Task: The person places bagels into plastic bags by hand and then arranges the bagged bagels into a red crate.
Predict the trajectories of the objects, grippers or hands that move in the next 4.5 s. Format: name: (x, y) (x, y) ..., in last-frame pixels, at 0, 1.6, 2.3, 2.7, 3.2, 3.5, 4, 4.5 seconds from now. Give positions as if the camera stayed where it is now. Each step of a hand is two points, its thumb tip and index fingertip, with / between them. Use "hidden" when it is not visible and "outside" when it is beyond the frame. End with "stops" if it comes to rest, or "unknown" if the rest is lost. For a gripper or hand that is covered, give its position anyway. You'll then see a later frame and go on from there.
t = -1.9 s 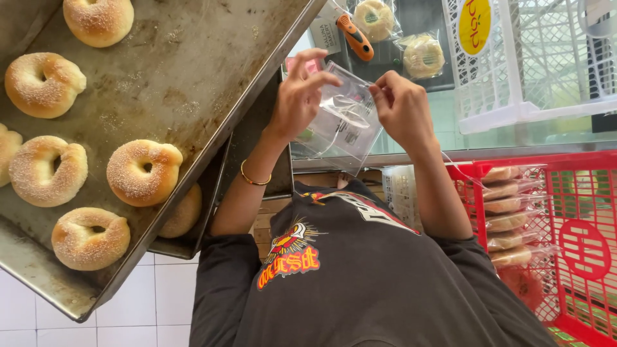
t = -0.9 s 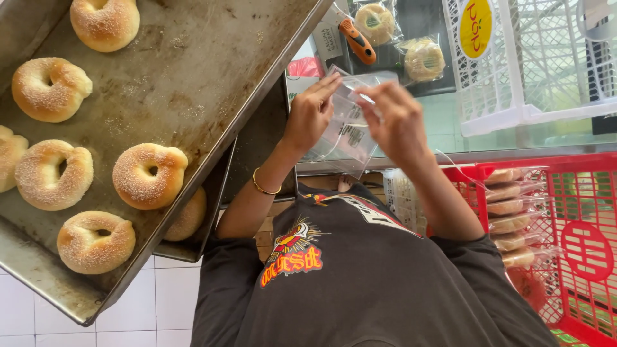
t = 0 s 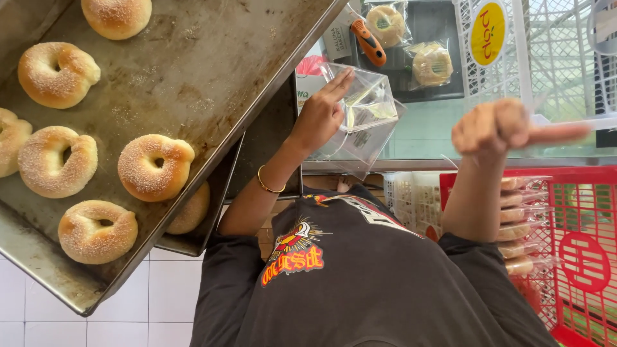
clear plastic bag: (362, 101) (349, 84) (369, 102) (367, 134) (363, 146) (361, 146) (366, 149) (354, 161)
sesame bagel: hidden hidden hidden (372, 104) (371, 126) (363, 128) (370, 142) (370, 175)
left hand: (335, 107)/(353, 72) (335, 98)/(351, 63) (340, 101)/(350, 68) (353, 120)/(356, 111) (344, 131)/(362, 104) (343, 133)/(361, 105) (345, 151)/(380, 137) (331, 118)/(356, 97)

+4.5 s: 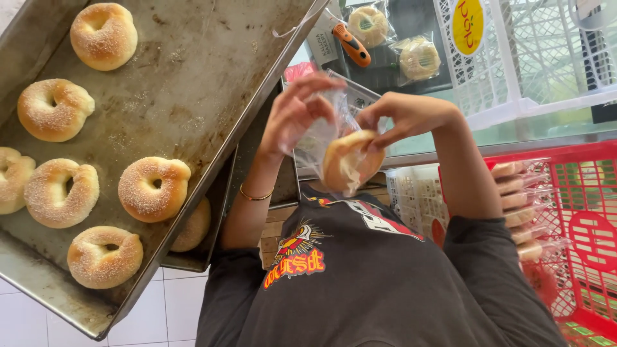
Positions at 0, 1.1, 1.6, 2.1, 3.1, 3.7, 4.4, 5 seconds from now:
clear plastic bag: (335, 149) (338, 126) (340, 125) (340, 122) (341, 110) (343, 120) (360, 140) (362, 140)
sesame bagel: (353, 161) (337, 130) (338, 133) (339, 128) (337, 116) (342, 126) (359, 144) (361, 144)
left hand: (305, 108)/(327, 85) (318, 89)/(325, 69) (327, 93)/(334, 67) (331, 87)/(339, 64) (307, 74)/(308, 44) (315, 87)/(303, 53) (321, 113)/(341, 106) (327, 107)/(315, 112)
right hand: (372, 151)/(363, 137) (343, 81)/(348, 69) (344, 66)/(345, 67) (351, 56)/(352, 57) (421, 58)/(406, 65) (385, 100)/(370, 87) (409, 114)/(397, 112) (415, 120)/(418, 124)

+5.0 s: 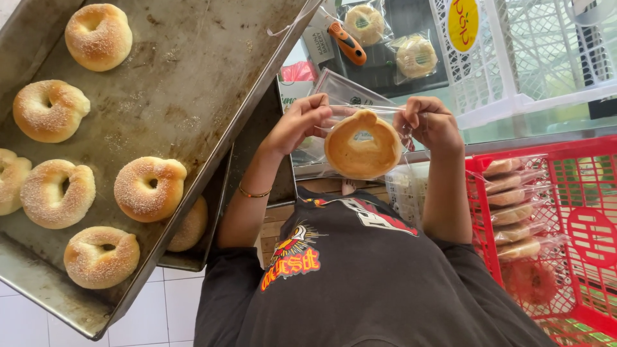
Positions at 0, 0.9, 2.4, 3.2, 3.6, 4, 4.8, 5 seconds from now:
clear plastic bag: (363, 141) (347, 128) (415, 195) (524, 228) (590, 275) (495, 235) (488, 229) (493, 238)
sesame bagel: (362, 146) (345, 132) (409, 197) (515, 223) (586, 267) (491, 236) (482, 229) (488, 238)
left hand: (328, 109)/(316, 114) (321, 96)/(324, 76) (398, 170)/(413, 145) (463, 165)/(476, 138) (481, 184)/(492, 174) (464, 208)/(476, 195) (457, 211)/(465, 202) (457, 211)/(463, 203)
right hand: (416, 120)/(419, 124) (397, 126)/(423, 132) (398, 210)/(406, 181) (509, 235)/(529, 227) (578, 265)/outside (484, 222)/(510, 217) (469, 226)/(489, 210) (473, 228)/(505, 218)

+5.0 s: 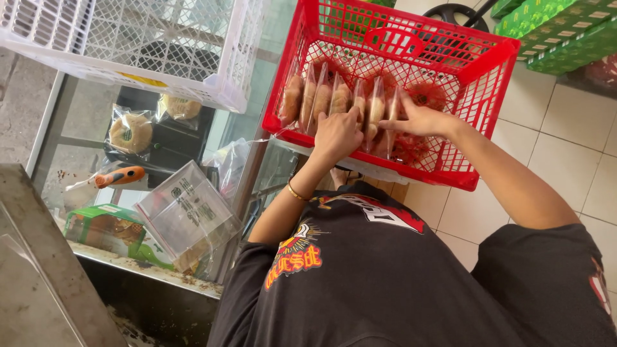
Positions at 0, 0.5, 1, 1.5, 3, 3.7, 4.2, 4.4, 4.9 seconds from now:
clear plastic bag: (390, 123) (400, 131) (388, 115) (388, 115) (388, 115) hidden hidden hidden hidden
sesame bagel: (389, 126) (399, 134) (389, 118) (389, 118) (389, 118) hidden hidden hidden hidden
clear plastic bag: (185, 210) (185, 210) (185, 210) (185, 210) (151, 188) (142, 167) (63, 268) (46, 307) (47, 308)
left hand: (355, 130)/(354, 120) (381, 142)/(382, 130) (275, 161)/(277, 173) (200, 188)/(204, 184) (236, 181)/(216, 170) (234, 180)/(218, 168) (160, 228)/(144, 224) (171, 230)/(177, 229) (157, 259)/(142, 267)
right hand: (380, 127)/(402, 85) (390, 121)/(413, 69) (303, 128)/(299, 105) (305, 177)/(283, 162) (193, 120)/(193, 117) (171, 91)/(159, 95) (121, 147)/(123, 154) (121, 204)/(99, 191) (159, 220)/(161, 216)

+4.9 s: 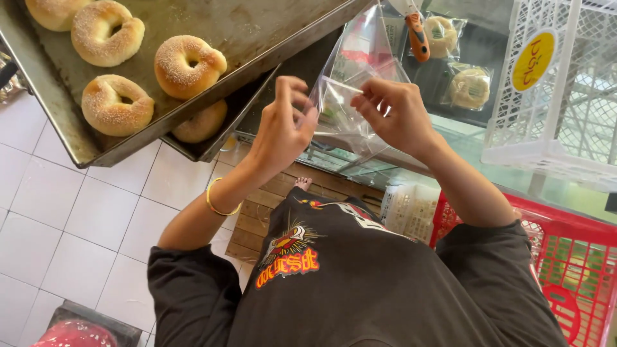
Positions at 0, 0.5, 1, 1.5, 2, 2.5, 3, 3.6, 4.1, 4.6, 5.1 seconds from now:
clear plastic bag: (359, 87) (340, 94) outside outside outside outside outside (284, 9) (375, 68) (407, 66) (415, 61)
sesame bagel: (189, 67) (189, 67) (189, 67) (189, 67) (192, 66) (175, 59) outside (310, 34) (371, 98) (396, 95) (406, 85)
left hand: (311, 107)/(302, 95) (305, 136)/(325, 129) (287, 55)/(310, 32) outside outside outside outside (285, 27)/(318, 14) (372, 74)/(401, 74) (418, 35)/(440, 19) (427, 43)/(453, 36)
right hand: (353, 104)/(355, 104) (353, 127)/(361, 123) (321, 74)/(307, 46) (241, 37)/outside (218, 56)/(238, 55) (186, 58)/(197, 33) (244, 11)/outside (348, 72)/(321, 31) (430, 92)/(429, 52) (390, 122)/(403, 100) (412, 108)/(442, 83)

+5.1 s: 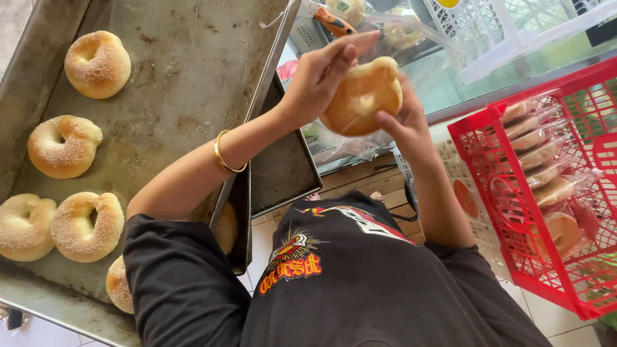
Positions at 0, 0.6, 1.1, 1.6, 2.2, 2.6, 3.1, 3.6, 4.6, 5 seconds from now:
clear plastic bag: (364, 92) (363, 122) (358, 111) (356, 104) (359, 107) (387, 125) (399, 144) (395, 137) (375, 163) (518, 190)
sesame bagel: (362, 97) (363, 129) (358, 121) (356, 107) (359, 110) (387, 133) (395, 152) (394, 144) (373, 165) (514, 191)
left hand: (356, 54)/(372, 32) (375, 72)/(387, 45) (367, 66)/(380, 47) (350, 54)/(361, 60) (346, 53)/(361, 59) (362, 78)/(385, 65) (352, 90)/(375, 97) (345, 81)/(347, 95) (383, 139)/(386, 133) (481, 162)/(533, 130)
right hand: (379, 110)/(387, 70) (392, 55)/(401, 39) (461, 19)/(459, 25) (536, 47)/(525, 47) (415, 91)/(395, 79) (442, 107)/(434, 85) (464, 125)/(452, 126) (468, 125)/(468, 139) (401, 180)/(399, 148) (530, 219)/(538, 207)

